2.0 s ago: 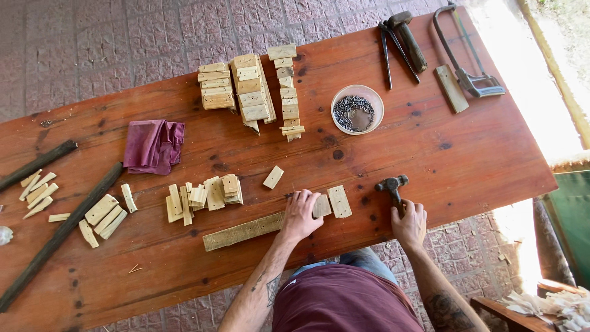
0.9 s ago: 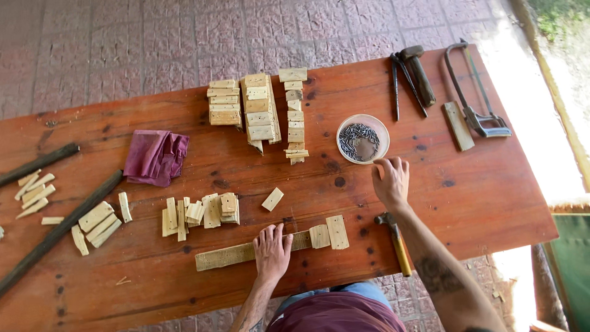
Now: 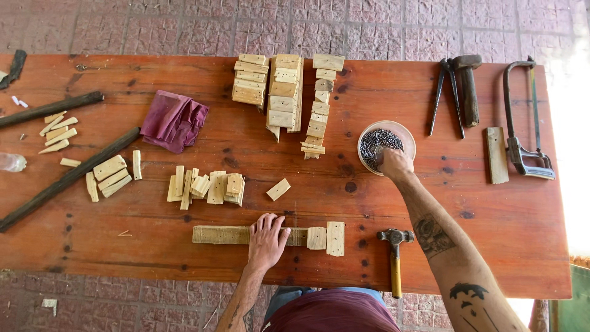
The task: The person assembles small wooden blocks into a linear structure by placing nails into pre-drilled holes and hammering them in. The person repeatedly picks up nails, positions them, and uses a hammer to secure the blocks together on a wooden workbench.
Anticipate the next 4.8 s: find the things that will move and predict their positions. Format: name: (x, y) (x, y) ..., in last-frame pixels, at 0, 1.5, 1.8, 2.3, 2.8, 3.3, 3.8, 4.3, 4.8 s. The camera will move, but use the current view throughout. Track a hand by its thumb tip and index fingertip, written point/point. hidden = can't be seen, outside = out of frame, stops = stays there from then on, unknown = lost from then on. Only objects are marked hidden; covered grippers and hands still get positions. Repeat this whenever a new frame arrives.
ball-peen hammer with yellow handle: (395, 257) (395, 257) (395, 257) (395, 257) (395, 257) (401, 257) (354, 264) (336, 257) (344, 253)
left hand: (287, 229)/(283, 219) (314, 256)/(316, 234) (314, 256)/(316, 235) (318, 244)/(317, 240) (318, 242)/(317, 241) (321, 254)/(315, 228) stops
right hand: (379, 167)/(384, 162) (322, 242)/(321, 237) (321, 241)/(320, 237) (320, 241)/(322, 237) (370, 247)/(376, 247) (393, 269)/(405, 269) (356, 274)/(353, 286) (336, 267)/(337, 282) (344, 265)/(337, 278)

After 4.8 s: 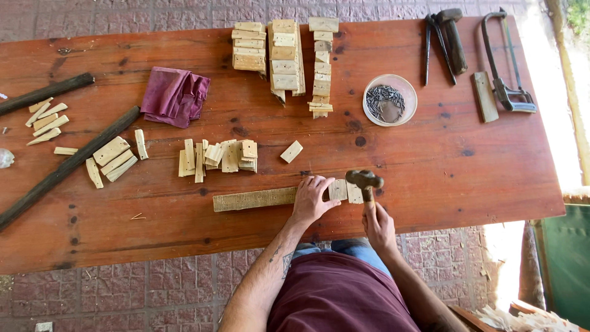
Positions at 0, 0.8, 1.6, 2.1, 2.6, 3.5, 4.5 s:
ball-peen hammer with yellow handle: (368, 193) (413, 202) (409, 188) stops
small pale wooden block: (291, 151) (291, 151) (296, 154) (294, 171) (295, 182) (319, 192) (321, 193)
small metal nail: hidden hidden hidden hidden (382, 107) (389, 139) (326, 190)
left hand: (340, 205)/(334, 182) (341, 209)/(334, 182) (295, 161)/(291, 148) (297, 173)/(291, 175) (297, 185)/(290, 188) (317, 193)/(310, 187) (321, 199)/(319, 178)
right hand: (368, 205)/(363, 221) (405, 210)/(412, 217) (415, 180)/(418, 176) (390, 103)/(388, 96) (382, 108)/(380, 105) (391, 139)/(387, 137) (329, 195)/(327, 191)

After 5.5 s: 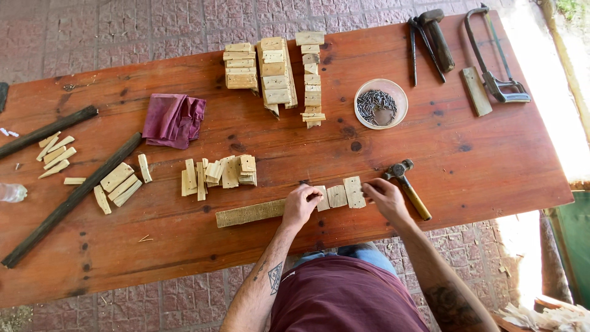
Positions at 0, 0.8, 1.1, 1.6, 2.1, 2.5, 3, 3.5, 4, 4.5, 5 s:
ball-peen hammer with yellow handle: (407, 186) (407, 186) (408, 184) (407, 185) (396, 186) (351, 212) (343, 206) (341, 205) (349, 199) (343, 203) (344, 208)
left hand: (321, 198)/(321, 195) (324, 199)/(323, 197) (322, 200)/(322, 198) (323, 200)/(324, 198) (323, 198)/(324, 197) (323, 199)/(324, 197) (320, 197)/(321, 196) (323, 198)/(322, 197) (321, 210)/(312, 184) (323, 215)/(314, 184) (323, 215)/(314, 185)
right hand: (362, 186)/(362, 184) (405, 188)/(404, 187) (412, 189)/(415, 188) (406, 200)/(417, 193) (392, 192)/(395, 202) (352, 222)/(361, 231) (343, 217)/(351, 227) (342, 215)/(350, 224) (350, 210)/(359, 223) (343, 213)/(353, 225) (343, 220)/(350, 228)

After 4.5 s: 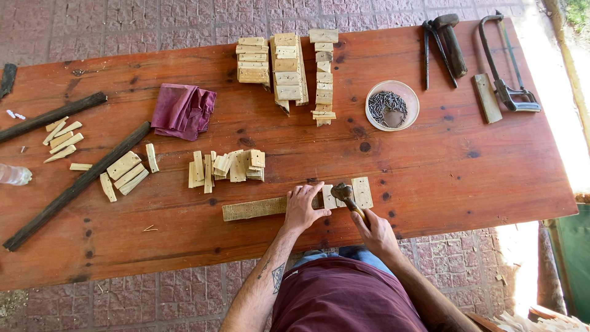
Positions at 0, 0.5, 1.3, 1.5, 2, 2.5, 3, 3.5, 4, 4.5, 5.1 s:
ball-peen hammer with yellow handle: (351, 204) (352, 209) (359, 208) (349, 202) (392, 201) (415, 204) (407, 197) stops
short tan wooden block: (257, 159) (257, 159) (257, 159) (257, 159) (257, 159) (257, 159) (269, 160) (311, 201) (316, 201) stops
left hand: (330, 215)/(322, 184) (330, 215)/(322, 184) (329, 215)/(322, 183) (330, 215)/(322, 184) (331, 201)/(328, 185) (321, 188)/(317, 186) (264, 170)/(263, 150) (305, 212)/(303, 194) (312, 214)/(310, 196) (298, 195)/(295, 192) (292, 201)/(285, 207)
right hand: (351, 214)/(360, 227) (351, 221)/(357, 229) (357, 218)/(360, 228) (349, 214)/(353, 225) (389, 214)/(388, 222) (412, 213)/(417, 219) (400, 208)/(415, 206) (399, 209)/(414, 205) (400, 209)/(414, 205) (418, 173)/(428, 170) (381, 111)/(382, 105)

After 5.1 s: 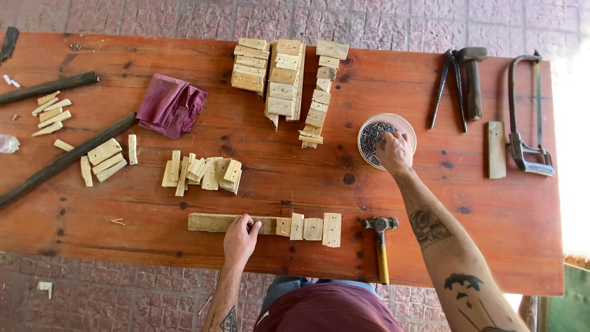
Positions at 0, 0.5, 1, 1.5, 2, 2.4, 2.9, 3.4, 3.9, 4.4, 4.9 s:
ball-peen hammer with yellow handle: (381, 246) (381, 246) (381, 246) (381, 246) (381, 246) (381, 246) (381, 246) (381, 246) (381, 246) (385, 238) (337, 238)
small metal nail: hidden hidden (375, 141) (366, 158) (289, 224) (281, 227) (280, 227) (283, 227) stops
left hand: (260, 224)/(251, 228) (260, 224)/(252, 228) (260, 224)/(252, 228) (262, 224)/(254, 227) (276, 239)/(279, 227) (278, 236)/(281, 228) (280, 233)/(280, 227) (282, 233)/(282, 229) stops
right hand: (379, 141)/(381, 135) (375, 148)/(375, 144) (374, 145)/(378, 141) (367, 155)/(368, 147) (293, 227)/(291, 223) (285, 233)/(284, 231) (285, 231)/(283, 229) (284, 231)/(288, 227) (381, 234)/(387, 231) (375, 247)/(389, 246) (335, 245)/(338, 248)

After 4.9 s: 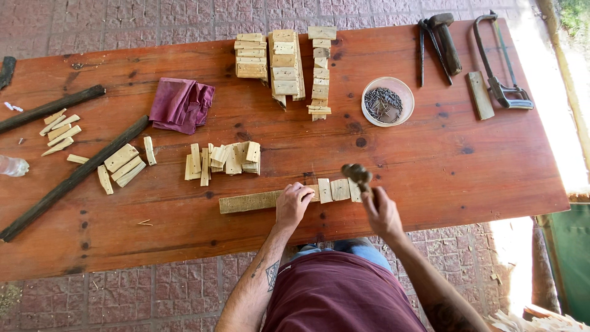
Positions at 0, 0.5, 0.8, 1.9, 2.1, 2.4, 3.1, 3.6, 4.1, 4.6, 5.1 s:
ball-peen hammer with yellow handle: (364, 187) (332, 199) (331, 198) (332, 199) (328, 197) (329, 200) (337, 199) (340, 192) (335, 201) (363, 191) (416, 192)
left hand: (312, 195)/(312, 194) (311, 194)/(311, 194) (310, 194)/(310, 193) (311, 203)/(306, 185) (312, 202)/(307, 186) (311, 202)/(307, 187) (313, 203)/(308, 187) (313, 201)/(307, 186) (312, 203)/(306, 188) (312, 203)/(306, 187) (278, 163)/(280, 152)
right hand: (364, 193)/(366, 198) (333, 207)/(339, 211) (331, 206)/(340, 212) (332, 208)/(339, 213) (329, 207)/(337, 212) (330, 211)/(335, 211) (338, 210)/(340, 210) (343, 201)/(344, 208) (336, 214)/(338, 208) (359, 205)/(362, 205) (409, 203)/(421, 200)

